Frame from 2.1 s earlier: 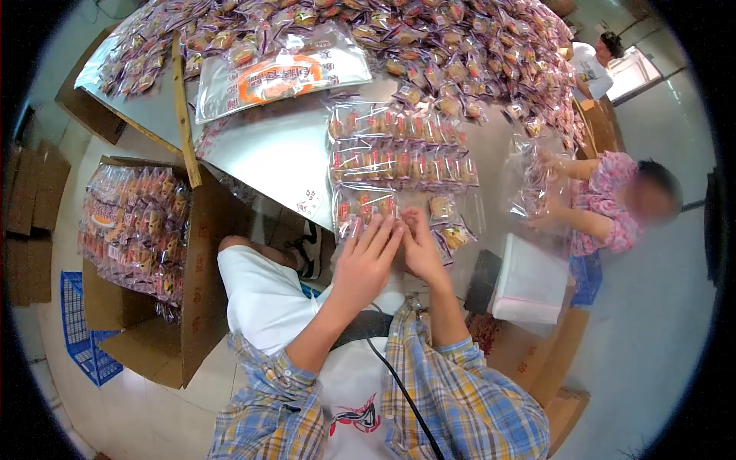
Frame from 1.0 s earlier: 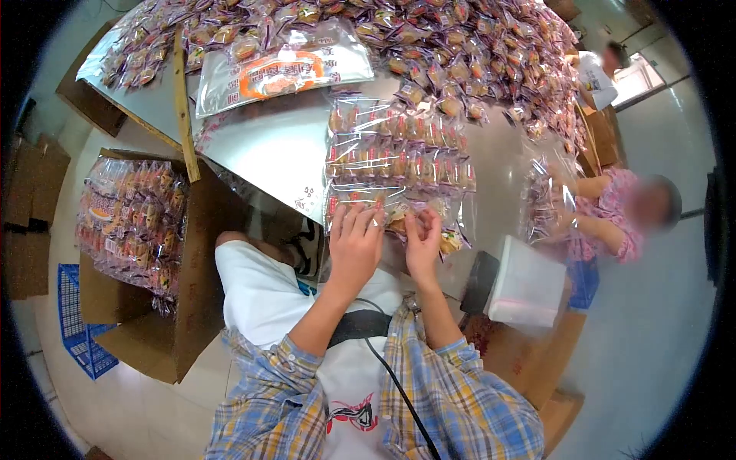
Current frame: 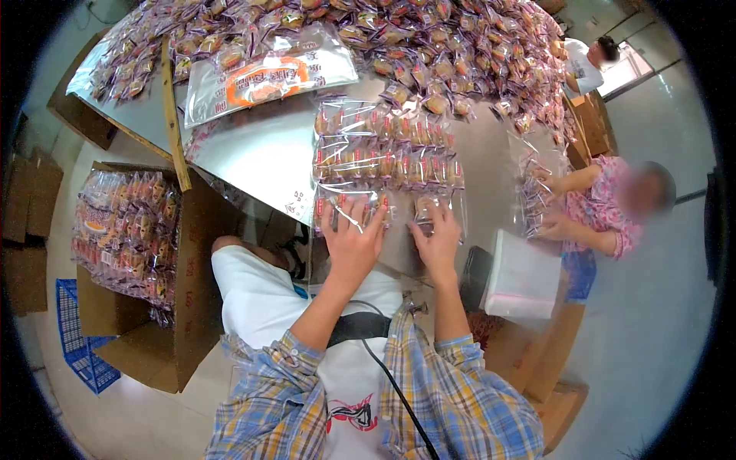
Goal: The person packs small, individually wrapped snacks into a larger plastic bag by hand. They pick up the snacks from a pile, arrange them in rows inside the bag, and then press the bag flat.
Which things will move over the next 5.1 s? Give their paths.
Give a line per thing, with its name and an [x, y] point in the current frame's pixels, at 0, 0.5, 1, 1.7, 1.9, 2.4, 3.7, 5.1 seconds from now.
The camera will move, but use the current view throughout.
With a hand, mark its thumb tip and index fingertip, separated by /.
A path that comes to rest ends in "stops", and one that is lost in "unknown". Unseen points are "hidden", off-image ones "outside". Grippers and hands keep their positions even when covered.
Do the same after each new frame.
small purple-wrapped cake: [425, 212] [413, 219] [423, 223] [401, 212] [403, 211] [407, 212] [402, 208] hidden
small purple-wrapped cake: hidden hidden hidden hidden hidden [414, 235] [431, 209] [417, 205]
left hand: [380, 227]/[384, 207] [377, 228]/[381, 209] [378, 229]/[382, 208] [383, 230]/[384, 204] [393, 235]/[391, 204] [396, 228]/[395, 204] [391, 224]/[390, 211] [395, 226]/[406, 201]
right hand: [414, 224]/[429, 202] [423, 219]/[425, 219] [417, 232]/[433, 216] [410, 216]/[413, 201] [406, 228]/[415, 198] [402, 237]/[413, 202] [426, 225]/[440, 206] [396, 235]/[414, 203]

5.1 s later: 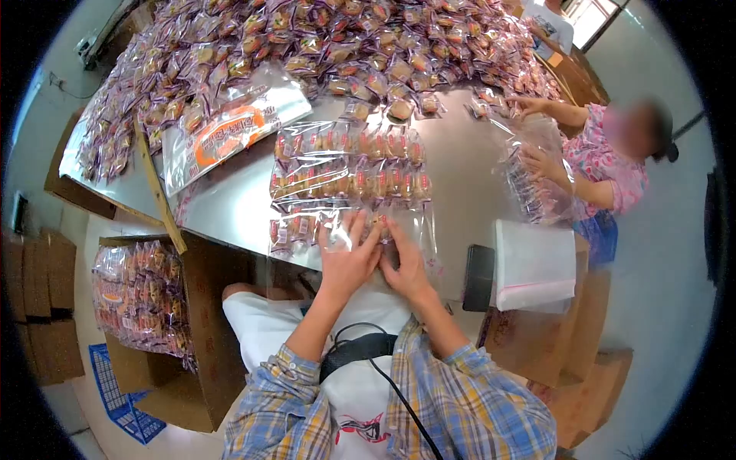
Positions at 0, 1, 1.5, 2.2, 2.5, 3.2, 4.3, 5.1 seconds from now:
handful of purple-wrapped cakes: hidden [402, 97] [404, 105] [450, 183] [410, 287] [398, 277] [392, 257] [399, 257]
left hand: [378, 247]/[381, 220] [382, 245]/[378, 223] [380, 244]/[378, 224] [380, 244]/[377, 224] [378, 246]/[376, 225] [377, 244]/[374, 226] [373, 247]/[374, 226] [383, 256]/[381, 235]
right hand: [381, 255]/[390, 220] [387, 117]/[400, 77] [392, 118]/[408, 86] [495, 167]/[454, 162] [451, 253]/[404, 255] [430, 256]/[396, 259] [374, 279]/[411, 235] [378, 276]/[415, 229]

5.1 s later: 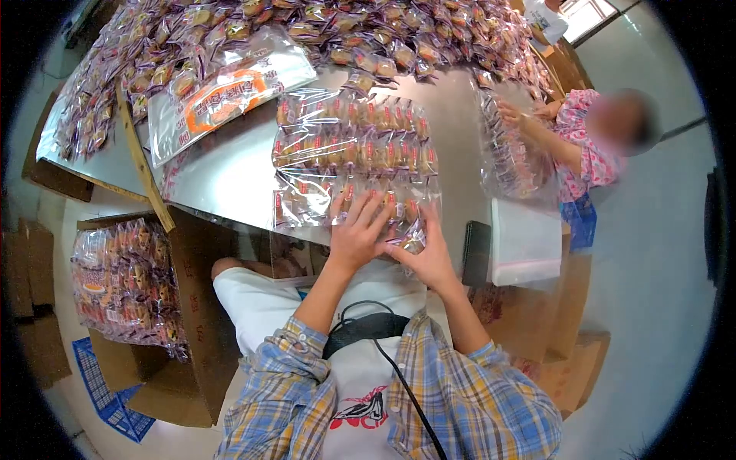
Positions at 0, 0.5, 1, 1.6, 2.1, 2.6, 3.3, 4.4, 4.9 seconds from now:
handful of purple-wrapped cakes: [408, 230] [406, 238] [420, 251] [406, 244] [404, 250] [403, 248] [397, 243] [402, 233] [402, 232]
left hand: [390, 229]/[390, 208] [385, 229]/[389, 211] [384, 245]/[392, 234] [330, 244]/[309, 229] [325, 232]/[301, 202] [322, 234]/[304, 214] [324, 231]/[316, 214] [323, 240]/[323, 235] [371, 230]/[378, 212]
right hand: [388, 249]/[423, 202] [387, 245]/[416, 202] [407, 254]/[420, 231] [399, 242]/[404, 228] [408, 250]/[407, 231] [400, 251]/[409, 222] [378, 263]/[391, 201] [400, 246]/[403, 214] [406, 246]/[398, 213]

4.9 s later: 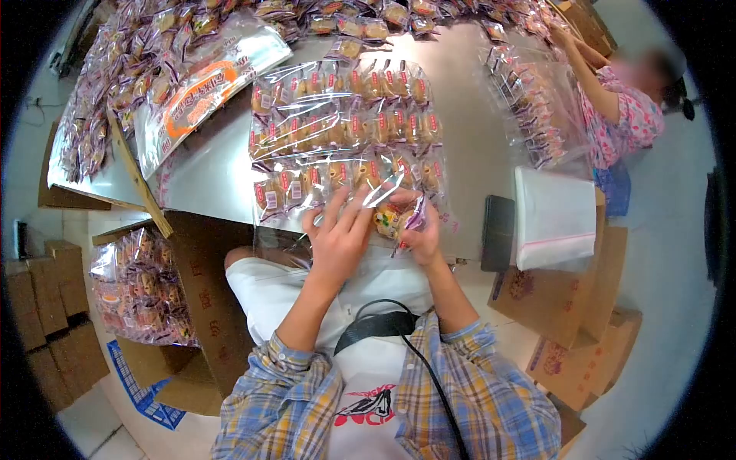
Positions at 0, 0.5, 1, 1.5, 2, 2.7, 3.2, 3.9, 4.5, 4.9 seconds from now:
clear plastic bag of snacks: [345, 139] [346, 140] [345, 139] [330, 143] [330, 147] [328, 145] [338, 148] [342, 144] stops
handful of purple-wrapped cakes: [398, 220] [412, 216] [405, 206] hidden hidden hidden hidden [401, 216] [398, 214] [395, 217]
left hand: [363, 218]/[369, 198] [366, 209]/[368, 187] [370, 229]/[381, 196] [379, 209]/[381, 184] [383, 211]/[379, 188] [378, 206]/[371, 188] [380, 206]/[371, 189] [372, 203]/[369, 186] [374, 202]/[374, 183] [364, 208]/[365, 187]
right hand: [401, 237]/[395, 195] [420, 225]/[416, 192] [379, 231]/[397, 181] outside unknown

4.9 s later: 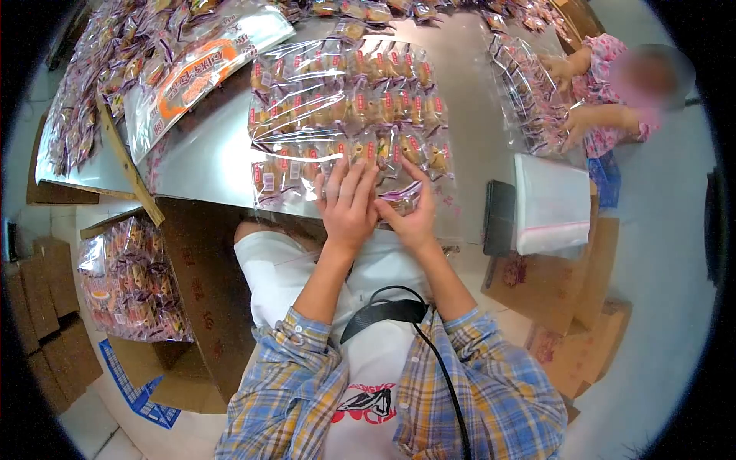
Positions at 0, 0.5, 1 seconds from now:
left hand: [369, 188]/[371, 167] [378, 189]/[384, 165] [380, 184]/[385, 160]
right hand: [372, 205]/[406, 160] [374, 211]/[409, 165] [404, 196]/[410, 183]

